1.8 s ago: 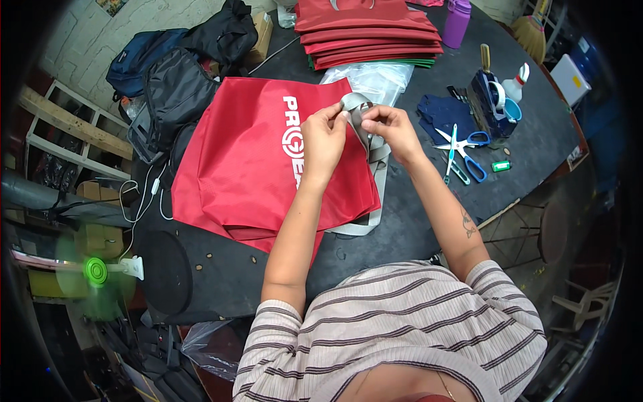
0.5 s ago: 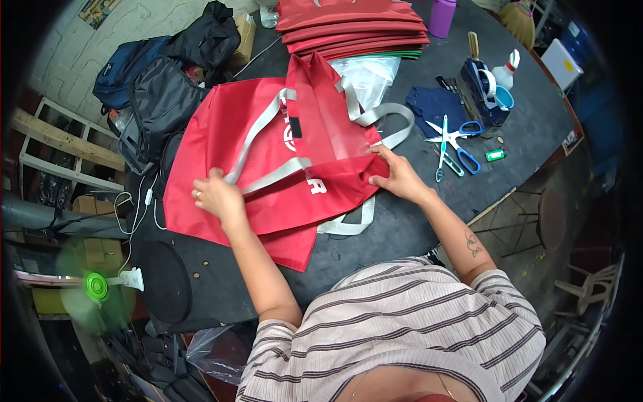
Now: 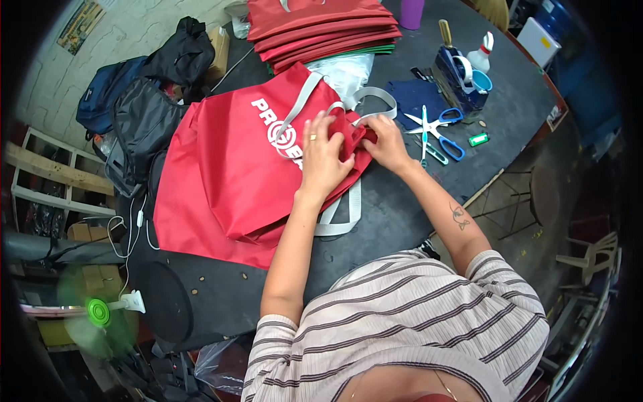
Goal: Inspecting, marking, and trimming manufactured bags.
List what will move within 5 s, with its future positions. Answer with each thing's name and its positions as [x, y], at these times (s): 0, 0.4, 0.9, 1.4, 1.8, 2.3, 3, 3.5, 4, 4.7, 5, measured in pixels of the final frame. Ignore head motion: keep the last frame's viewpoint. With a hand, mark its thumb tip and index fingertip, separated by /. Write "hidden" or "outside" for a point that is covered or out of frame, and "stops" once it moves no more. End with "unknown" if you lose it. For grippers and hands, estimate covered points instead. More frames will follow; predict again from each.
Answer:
red tote bag with white logo and grey handles: [273, 156] [283, 152] [287, 156] stops
green lighter: [478, 140] [478, 140] [478, 141] [439, 156] [398, 167] [396, 162] [394, 164] [392, 165] [402, 162] [410, 159] [411, 157]
left hand: [352, 157]/[341, 137] [355, 153]/[341, 140] [370, 160]/[358, 137] [365, 158]/[370, 137] [374, 159]/[377, 138] [377, 161]/[377, 140] [373, 160]/[376, 141] [371, 160]/[374, 142] [375, 161]/[375, 142] [376, 162]/[375, 143] [374, 155]/[368, 138]
right hand: [367, 141]/[360, 125] [373, 146]/[380, 133] [481, 132]/[499, 139] [432, 147]/[435, 138] [386, 163]/[395, 158] [386, 163]/[395, 153] [385, 165]/[395, 155] [384, 167]/[393, 155] [390, 161]/[404, 156] [402, 158]/[412, 150] [400, 154]/[413, 148]

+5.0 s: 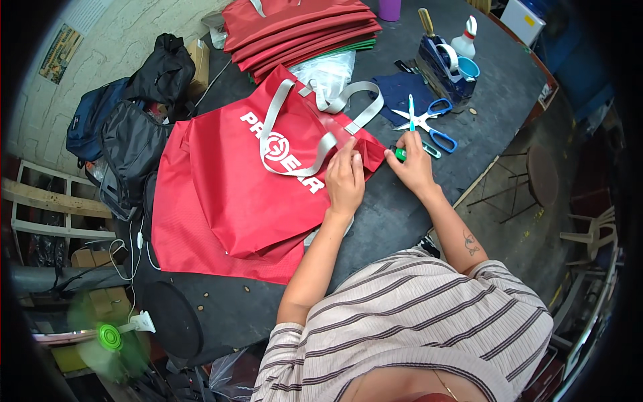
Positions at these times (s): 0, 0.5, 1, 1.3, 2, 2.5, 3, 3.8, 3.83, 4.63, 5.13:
green lighter: [401, 155] [392, 163] [387, 167] [387, 170] [384, 169] [384, 168] [373, 173] [375, 158] [374, 158] [455, 136] [459, 137]
left hand: [362, 157]/[355, 140] [376, 173]/[369, 134] [374, 166]/[367, 131] [374, 169]/[367, 136] [374, 170]/[357, 135] [375, 170]/[349, 136] [341, 165]/[308, 137] [288, 141]/[284, 122] [290, 142]/[291, 126] [326, 117]/[325, 115] [323, 114]/[321, 111]
right hand: [390, 152]/[402, 145] [383, 163]/[393, 152] [380, 169]/[390, 157] [380, 172]/[391, 161] [380, 170]/[390, 159] [379, 169]/[389, 155] [361, 184]/[358, 160] [371, 161]/[365, 141] [369, 161]/[364, 142] [452, 135]/[459, 126] [422, 152]/[428, 140]

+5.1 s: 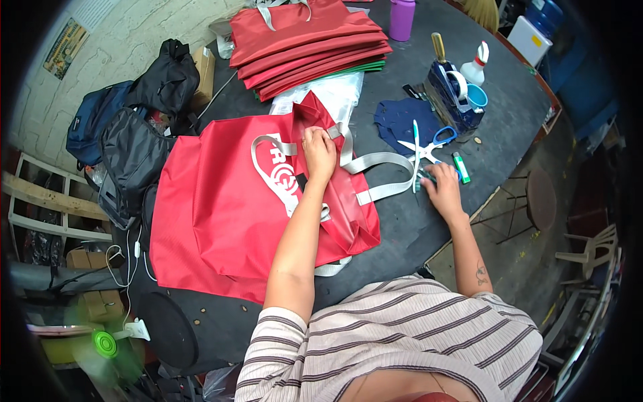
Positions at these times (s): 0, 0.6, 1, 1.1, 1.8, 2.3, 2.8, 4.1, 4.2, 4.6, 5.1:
red tote bag with white logo and grey handles: [281, 189] [281, 190] [275, 193] [274, 193] [278, 194] [282, 198] [283, 199] [280, 206] stops
green lighter: [461, 168] [461, 168] [461, 168] [461, 168] [461, 168] [457, 162] hidden [354, 159] [356, 160] [354, 157] [342, 159]
teal thread snips: [427, 177] [362, 125] [339, 135] [338, 135] [411, 107] [413, 118] stops
left hand: [327, 138]/[325, 135] [330, 142]/[330, 142] [331, 141]/[330, 141] [331, 141]/[329, 140] [298, 118]/[320, 130] [306, 122]/[315, 120] [311, 142]/[318, 133] [295, 143]/[308, 133] [292, 144]/[306, 133] [295, 143]/[306, 134] [286, 147]/[300, 141]
right hand: [423, 181]/[430, 170] [377, 132]/[374, 121] [349, 135]/[347, 130] [348, 135]/[347, 131] [402, 121]/[413, 105] [460, 163]/[466, 162] [358, 152]/[361, 148] [344, 157]/[358, 150] [346, 156]/[359, 149] [344, 154]/[355, 147] [334, 160]/[344, 150]

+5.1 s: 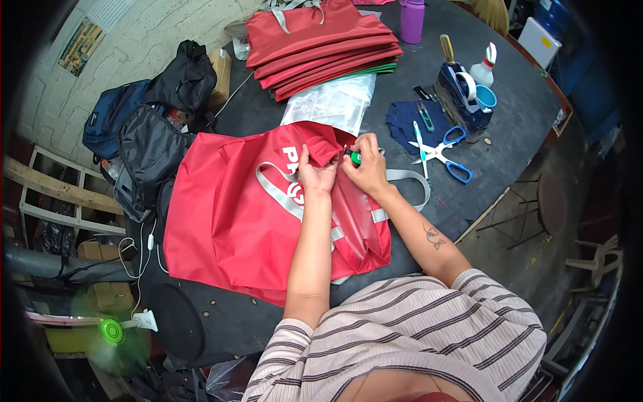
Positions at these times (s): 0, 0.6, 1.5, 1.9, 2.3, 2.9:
green lighter: [355, 157] [352, 159] [347, 140] [364, 147] [356, 165] [352, 164]
left hand: [301, 145]/[315, 139] [297, 148]/[312, 141] [312, 146]/[309, 149] [328, 132]/[348, 132] [318, 141]/[349, 143] [315, 143]/[345, 141]
right hand: [347, 158]/[357, 148] [342, 161]/[353, 150] [341, 139]/[340, 132] [355, 145]/[359, 136] [347, 163]/[359, 153] [347, 162]/[358, 152]

